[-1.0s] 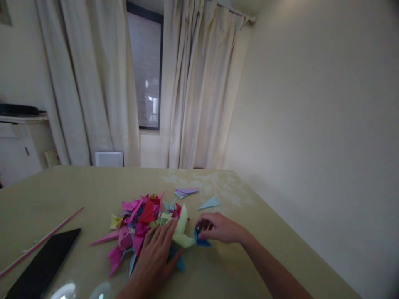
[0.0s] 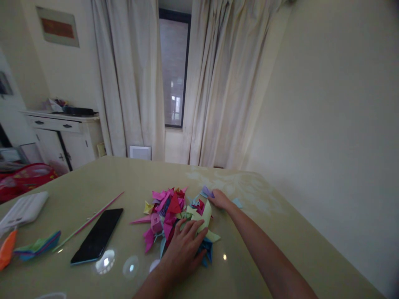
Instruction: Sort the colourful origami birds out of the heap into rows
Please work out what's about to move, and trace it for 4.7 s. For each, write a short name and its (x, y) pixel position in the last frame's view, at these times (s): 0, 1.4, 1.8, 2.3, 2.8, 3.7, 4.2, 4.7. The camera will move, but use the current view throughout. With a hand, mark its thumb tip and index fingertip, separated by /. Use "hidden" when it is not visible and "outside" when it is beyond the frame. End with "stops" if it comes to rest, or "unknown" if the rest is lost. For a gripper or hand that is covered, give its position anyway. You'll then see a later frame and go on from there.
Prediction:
stack of folded paper triangles: (207, 194) (218, 228) (220, 230) (229, 232) (226, 222) (222, 235) (236, 255) (203, 221)
light blue paper triangle: (238, 203) (238, 203) (238, 203) (238, 203) (238, 203) (232, 210) (231, 209) (210, 222)
pink folded paper triangles: hidden hidden hidden (185, 199) (179, 208) stops
left hand: (200, 246)/(209, 230) (208, 238)/(204, 230) (207, 233)/(203, 225) (183, 211)/(176, 200) (209, 237)/(210, 224) (210, 243)/(214, 244) (223, 259)/(229, 262) (206, 234)/(207, 223)
right hand: (206, 196)/(208, 194) (210, 241)/(213, 222) (216, 236)/(215, 226) (218, 235)/(215, 227) (217, 231)/(209, 222) (228, 216)/(228, 207) (240, 221)/(235, 218) (224, 239)/(217, 233)

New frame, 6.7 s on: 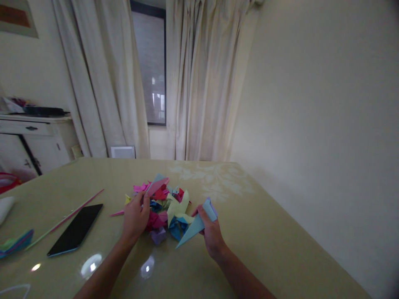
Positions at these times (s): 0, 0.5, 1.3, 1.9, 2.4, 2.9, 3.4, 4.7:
stack of folded paper triangles: (199, 223) (203, 219) (197, 216) (191, 213) (193, 213) (193, 212) (193, 212) (197, 216)
left hand: (148, 195)/(151, 197) (190, 237)/(191, 217) (184, 229)/(187, 223) (183, 225)/(183, 221) (183, 226)/(185, 222) (184, 226)/(183, 230) (185, 227)/(183, 225) (183, 227)/(187, 222)
right hand: (198, 206)/(194, 217) (202, 210)/(197, 207) (214, 212)/(205, 207) (203, 209)/(206, 217) (203, 211)/(204, 218) (197, 214)/(200, 212) (194, 219)/(199, 212) (201, 210)/(204, 208)

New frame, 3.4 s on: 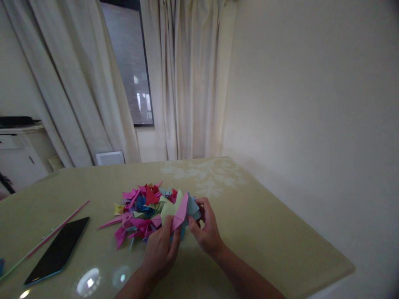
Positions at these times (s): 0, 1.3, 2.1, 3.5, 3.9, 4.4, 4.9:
stack of folded paper triangles: (186, 211) (190, 214) (191, 220) (183, 206) (189, 218) (185, 233) (183, 243)
left hand: (179, 227)/(178, 225) (177, 227)/(182, 222) (180, 229)/(184, 235) (178, 223)/(177, 213) (183, 229)/(183, 225) (193, 237)/(191, 237) (199, 244)/(196, 248)
right hand: (187, 218)/(192, 210) (193, 208)/(196, 205) (195, 206)/(200, 206) (221, 187)/(223, 190) (200, 201)/(201, 204) (189, 237)/(183, 208) (188, 250)/(182, 219)

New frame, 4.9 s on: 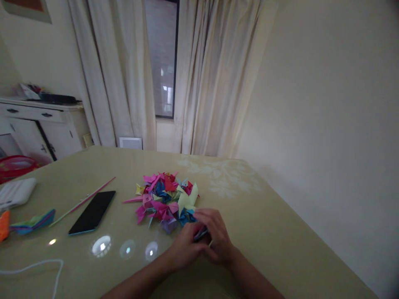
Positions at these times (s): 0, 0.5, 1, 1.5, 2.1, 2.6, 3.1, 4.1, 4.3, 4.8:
dark blue origami boat: (188, 216) (188, 216) (199, 219) (227, 207) (227, 221) (227, 218) stops
stack of folded paper triangles: (201, 234) (232, 224) (242, 255) stops
pale green origami pinwheel: (188, 200) (188, 200) (188, 200) (188, 200) (200, 203) (192, 188) (203, 182) (217, 174) stops
blue origami bird: hidden hidden hidden (193, 222) (193, 222) (193, 222) (193, 222) (228, 190) (225, 187) (219, 192)
left hand: (216, 239)/(211, 242) (210, 233)/(203, 244) (190, 214)/(195, 214) (184, 213)/(190, 204) (192, 214)/(195, 197) (187, 200)/(185, 186) (188, 221)/(192, 224) (184, 218)/(187, 210) (183, 218)/(187, 211) (183, 208)/(184, 204)
right hand: (210, 242)/(204, 212) (238, 208)/(240, 220) (235, 228)/(236, 222) (217, 209)/(219, 207) (221, 208)/(224, 206) (198, 198)/(193, 191) unknown

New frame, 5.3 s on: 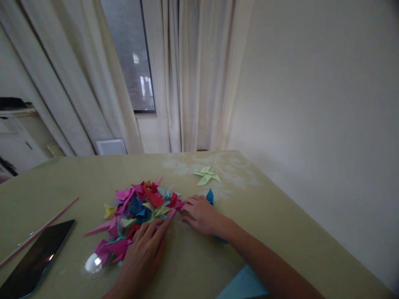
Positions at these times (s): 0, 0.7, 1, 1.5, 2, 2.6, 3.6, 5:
magenta origami bird: (178, 204) (179, 234) (164, 240) (214, 193) (225, 198) (221, 194) (226, 199) (226, 199)
small pale teal origami boat: hidden hidden hidden hidden (166, 232) (166, 232) (166, 232) (173, 236)
left hand: (162, 234)/(171, 218) (174, 241)/(174, 238) (171, 240)/(165, 234) (161, 234)/(169, 220) (158, 234)/(165, 224) (163, 233)/(166, 228) (155, 222)/(154, 220) (169, 239)/(173, 237)
right hand: (182, 221)/(179, 212) (174, 248)/(176, 232) (172, 238)/(171, 235) (215, 193)/(215, 195) (231, 197)/(226, 189) (225, 200)/(222, 197) (223, 192)/(221, 189) (225, 222)/(224, 223)

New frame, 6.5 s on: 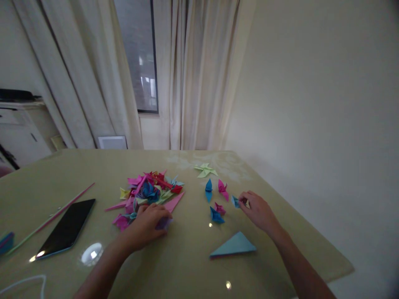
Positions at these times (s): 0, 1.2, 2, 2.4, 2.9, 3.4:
small pale teal origami boat: (236, 202) (232, 210) stops
lavender origami bird: (165, 223) (238, 177) (239, 187) stops
magenta origami bird: hidden (158, 226) (192, 215) (207, 234) (209, 225) (253, 186)
left hand: (163, 231)/(170, 218) (157, 220)/(160, 216) (190, 213)/(189, 212) (204, 225)/(204, 227) (196, 216)/(198, 211) (174, 214)/(174, 212)
right hand: (238, 201)/(238, 204) (235, 181)/(236, 180) (232, 190)/(231, 186) (213, 216)/(203, 210) (215, 224)/(212, 220) (254, 183)/(252, 185)

